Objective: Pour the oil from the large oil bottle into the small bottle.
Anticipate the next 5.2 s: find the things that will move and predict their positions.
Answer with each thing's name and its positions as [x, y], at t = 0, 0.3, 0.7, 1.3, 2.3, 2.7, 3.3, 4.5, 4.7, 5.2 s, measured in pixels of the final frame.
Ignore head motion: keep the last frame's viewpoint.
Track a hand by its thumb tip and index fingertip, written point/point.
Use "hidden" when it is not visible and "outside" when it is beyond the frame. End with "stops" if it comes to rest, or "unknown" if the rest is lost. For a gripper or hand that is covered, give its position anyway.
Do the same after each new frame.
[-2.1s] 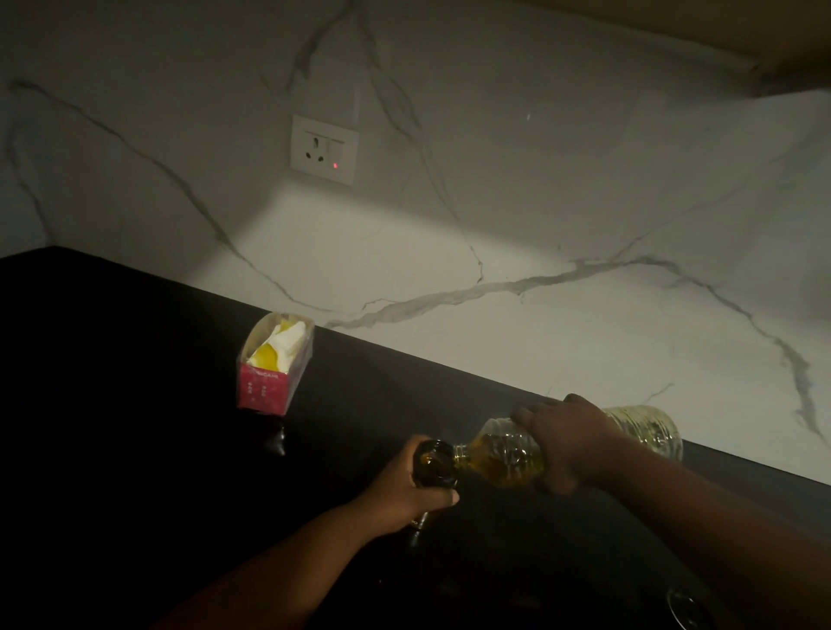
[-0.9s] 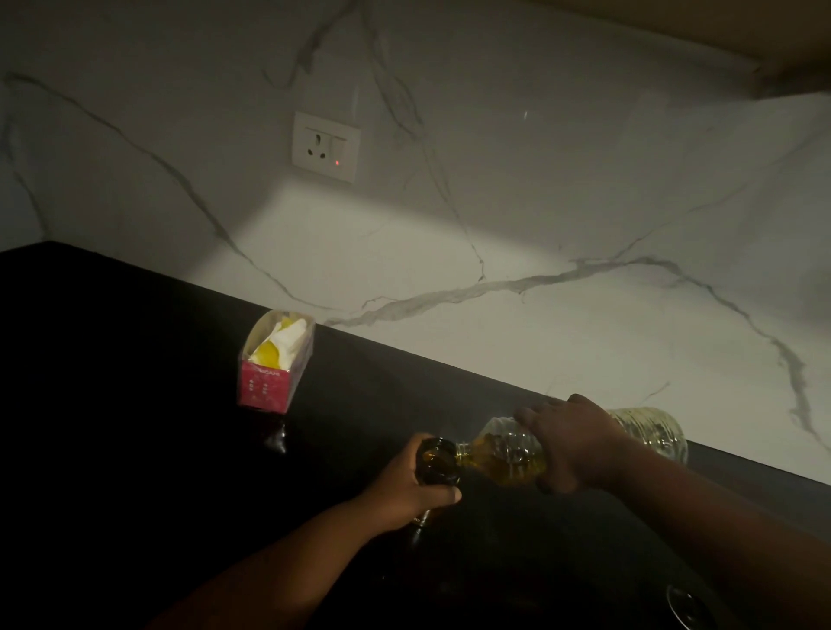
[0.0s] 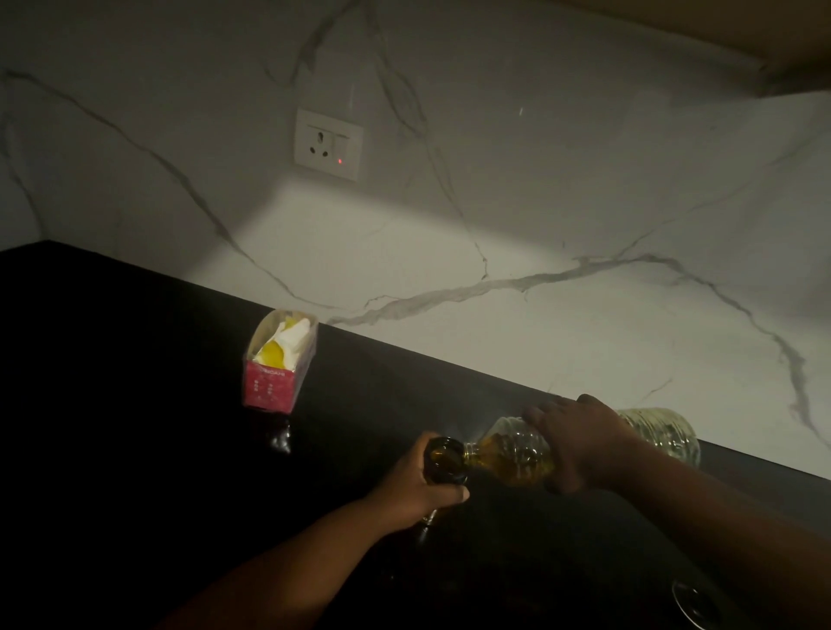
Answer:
left hand: [472, 499]/[460, 442] [471, 499]/[460, 444] [470, 500]/[459, 445] [468, 499]/[458, 446] [471, 500]/[458, 443] [471, 500]/[459, 443] [471, 499]/[459, 440] [456, 515]/[453, 441] stops

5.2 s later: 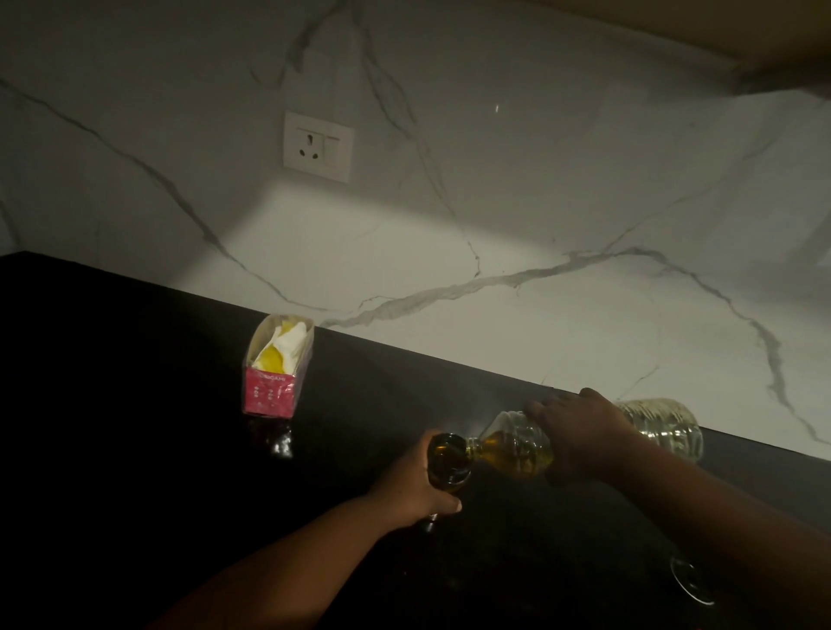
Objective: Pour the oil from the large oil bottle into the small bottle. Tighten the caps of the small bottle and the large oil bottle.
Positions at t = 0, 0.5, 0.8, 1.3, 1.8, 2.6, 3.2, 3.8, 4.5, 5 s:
large clear plastic oil bottle: [588, 438] [588, 438] [588, 437] [587, 436] [587, 442] [580, 464] [556, 450] [565, 470] stops
left hand: [465, 511]/[458, 434] [464, 510]/[460, 432] [462, 509]/[456, 435] [464, 509]/[456, 436] [462, 509]/[452, 433] [463, 509]/[449, 433] [469, 512]/[449, 437] [461, 520]/[440, 433] [466, 539]/[403, 438] outside/[574, 579]
right hand: [538, 468]/[522, 405] [539, 468]/[523, 405] [539, 468]/[523, 406] [538, 468]/[522, 408] [539, 475]/[526, 413] [534, 491]/[522, 431] [529, 457]/[538, 408] [543, 459]/[563, 426] [572, 524]/[608, 463] outside

